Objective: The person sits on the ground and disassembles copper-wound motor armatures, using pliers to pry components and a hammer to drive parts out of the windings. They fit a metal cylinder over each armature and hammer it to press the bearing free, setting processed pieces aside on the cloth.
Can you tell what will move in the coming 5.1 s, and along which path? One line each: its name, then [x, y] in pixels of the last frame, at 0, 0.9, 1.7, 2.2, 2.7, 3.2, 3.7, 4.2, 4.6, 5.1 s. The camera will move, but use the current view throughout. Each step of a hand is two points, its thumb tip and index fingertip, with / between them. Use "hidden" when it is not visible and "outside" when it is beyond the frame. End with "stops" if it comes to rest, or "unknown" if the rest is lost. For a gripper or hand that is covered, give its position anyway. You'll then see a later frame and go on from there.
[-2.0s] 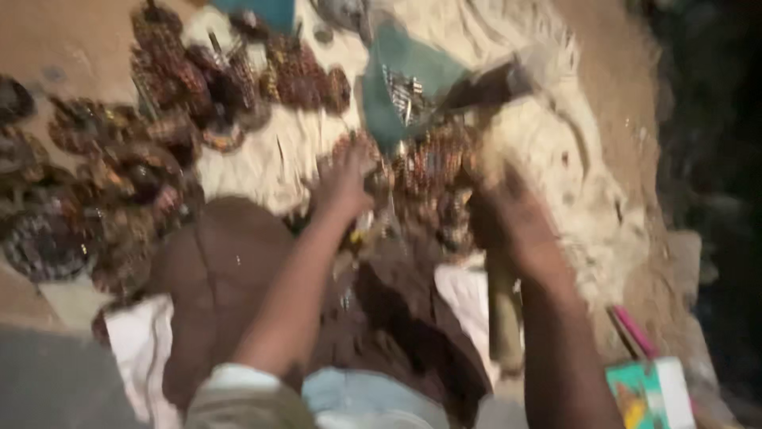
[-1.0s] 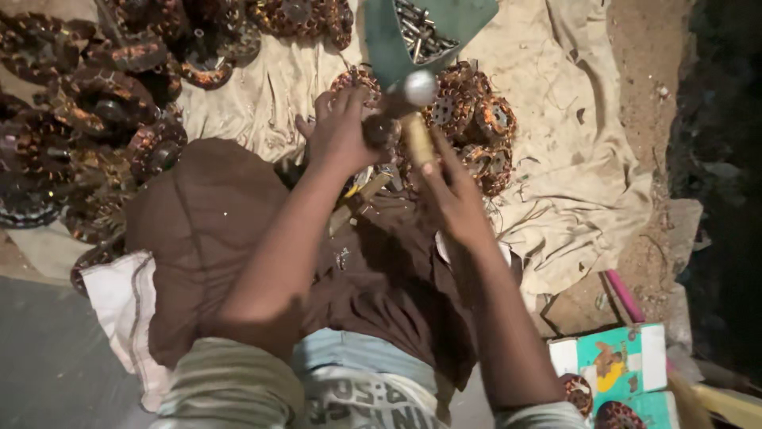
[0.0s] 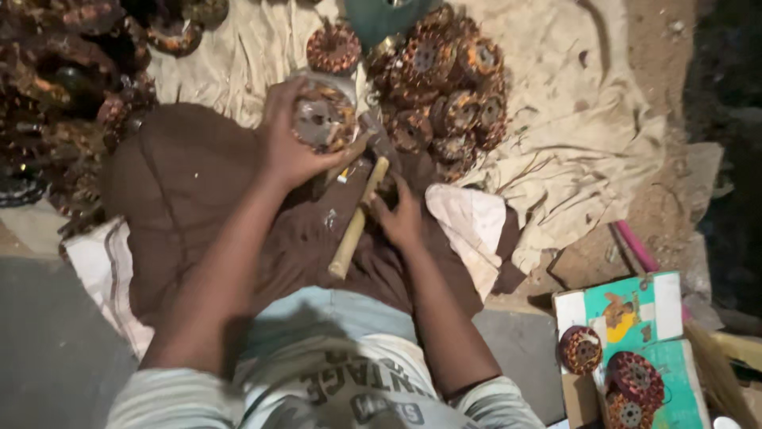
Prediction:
round copper-wound armature: [321, 120] [272, 157] [293, 155] [290, 145] [288, 156] [290, 159] [306, 169] [295, 157] [304, 159] [302, 168]
yellow-handled pliers: [348, 170] [348, 170] [384, 179] [407, 185] [351, 202] [341, 202] [346, 196] [337, 199] [341, 193] [339, 202]
left hand: [342, 149]/[303, 77] [238, 132]/[260, 130] [271, 139]/[269, 127] [267, 134]/[275, 121] [269, 139]/[276, 128] [280, 144]/[273, 126] [312, 165]/[306, 137] [298, 154]/[286, 129] [305, 160]/[294, 131] [278, 143]/[292, 134]
right hand: [373, 198]/[392, 173] [365, 170]/[372, 161] [354, 166]/[370, 131] [407, 222]/[400, 197] [353, 221]/[359, 213] [344, 223]/[343, 214] [348, 215]/[347, 205] [341, 221]/[342, 208] [341, 214]/[347, 201] [333, 223]/[329, 221]

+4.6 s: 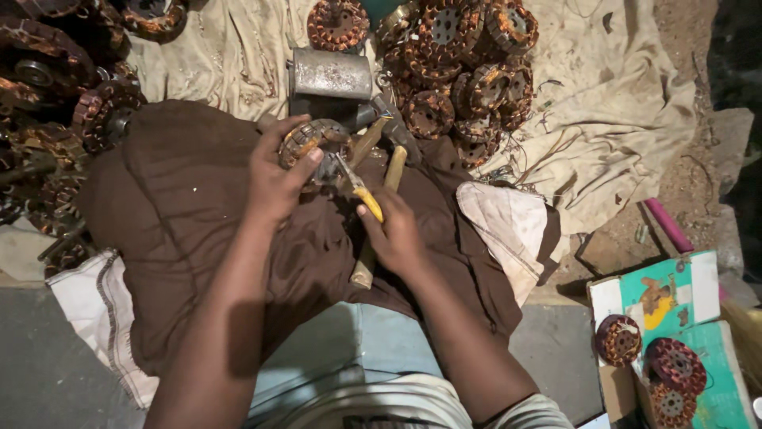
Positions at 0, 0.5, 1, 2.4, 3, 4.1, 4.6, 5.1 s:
round copper-wound armature: [316, 153] [315, 164] [314, 154] [309, 156] [322, 169] [313, 165] [320, 162] [325, 175]
yellow-handled pliers: [360, 189] [360, 200] [365, 186] [379, 171] [369, 176] [360, 195] [391, 174] [369, 183]
left hand: [317, 154]/[303, 121] [287, 137]/[302, 125] [291, 134]/[292, 124] [295, 135]/[282, 122] [317, 150]/[310, 133] [305, 142]/[307, 136] [304, 141]/[301, 131] [324, 157]/[319, 144]
right hand: [360, 212]/[365, 197] [354, 223]/[347, 221] [362, 210]/[368, 189] [382, 209]/[392, 175] [376, 208]/[383, 180] [374, 206]/[362, 216] [393, 208]/[398, 179] [367, 208]/[381, 190]

